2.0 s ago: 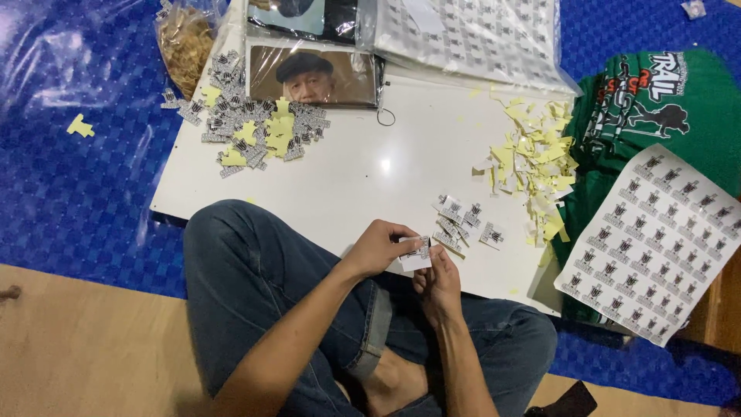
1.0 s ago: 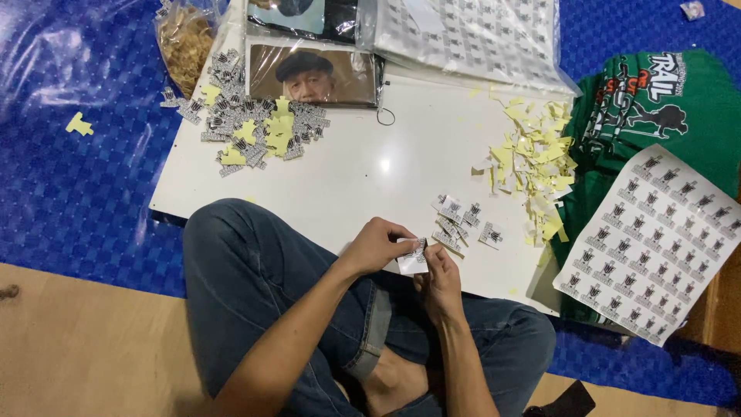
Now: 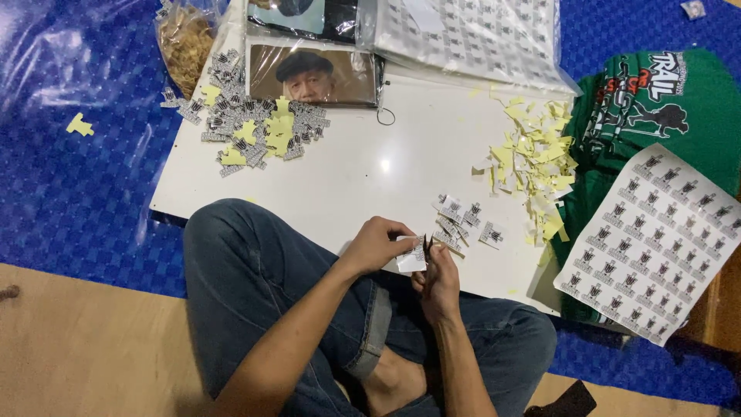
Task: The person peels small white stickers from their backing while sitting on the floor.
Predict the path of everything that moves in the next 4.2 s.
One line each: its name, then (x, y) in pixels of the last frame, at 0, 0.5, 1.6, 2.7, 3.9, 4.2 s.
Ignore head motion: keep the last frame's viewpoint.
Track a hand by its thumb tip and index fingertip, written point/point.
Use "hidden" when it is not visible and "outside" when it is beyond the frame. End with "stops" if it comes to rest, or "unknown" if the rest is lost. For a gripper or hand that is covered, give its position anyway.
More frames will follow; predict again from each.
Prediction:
small white printed sticker: (411, 254) (410, 255) (412, 242) (410, 236) (430, 232) (431, 232)
small black thread snips: (427, 250) (423, 250) (434, 253) (441, 252) (455, 254) (455, 248)
left hand: (415, 243)/(417, 239) (412, 246)/(415, 242) (418, 240)/(418, 234) (415, 252)/(414, 234) (418, 229)/(418, 206) (428, 242)/(430, 225)
right hand: (432, 246)/(429, 251) (425, 246)/(426, 251) (417, 247)/(420, 255) (420, 243)/(425, 243) (440, 242)/(437, 250) (446, 240)/(433, 247)

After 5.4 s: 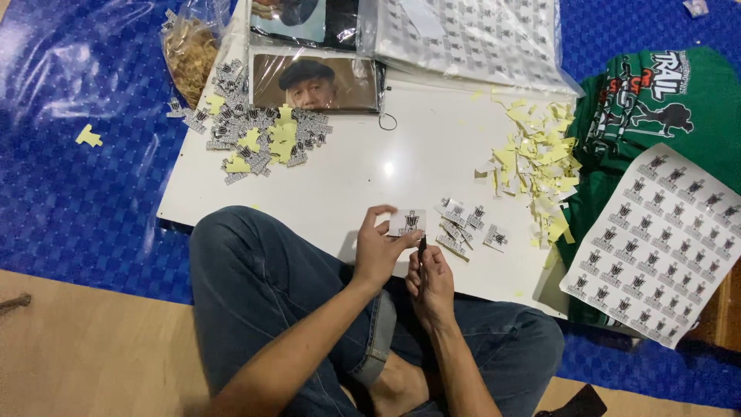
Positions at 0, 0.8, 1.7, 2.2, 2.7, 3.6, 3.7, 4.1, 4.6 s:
left hand: (417, 235)/(394, 209) (420, 235)/(411, 229) (420, 234)/(412, 228) (419, 234)/(413, 225) (421, 239)/(417, 229) (420, 228)/(413, 222) stops

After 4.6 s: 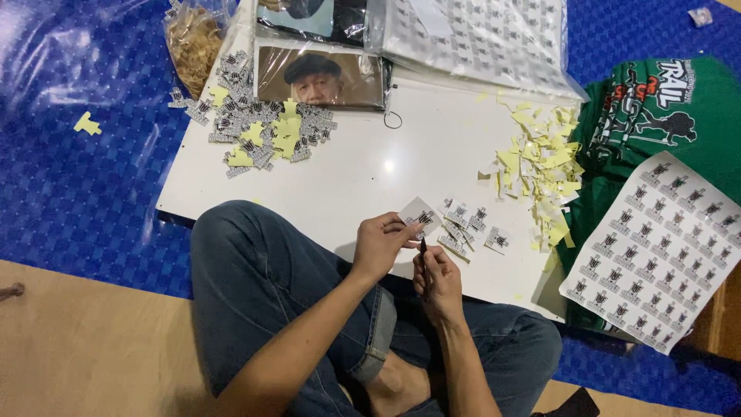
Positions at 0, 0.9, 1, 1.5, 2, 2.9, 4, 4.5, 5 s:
small white printed sticker: (419, 218) (415, 237) (414, 237) (413, 238) (413, 229) (420, 226) (426, 224) stops
left hand: (421, 228)/(416, 226) (428, 242)/(423, 231) (427, 243)/(424, 231) (419, 243)/(416, 233) (423, 233)/(419, 225) (427, 237)/(423, 236) (429, 234)/(424, 238) stops
right hand: (426, 251)/(419, 253) (438, 251)/(431, 252) (438, 250)/(431, 253) (436, 252)/(430, 254) (432, 250)/(429, 254) (437, 250)/(433, 257) (434, 251)/(433, 260) (434, 253)/(430, 260) (431, 256)/(427, 257)

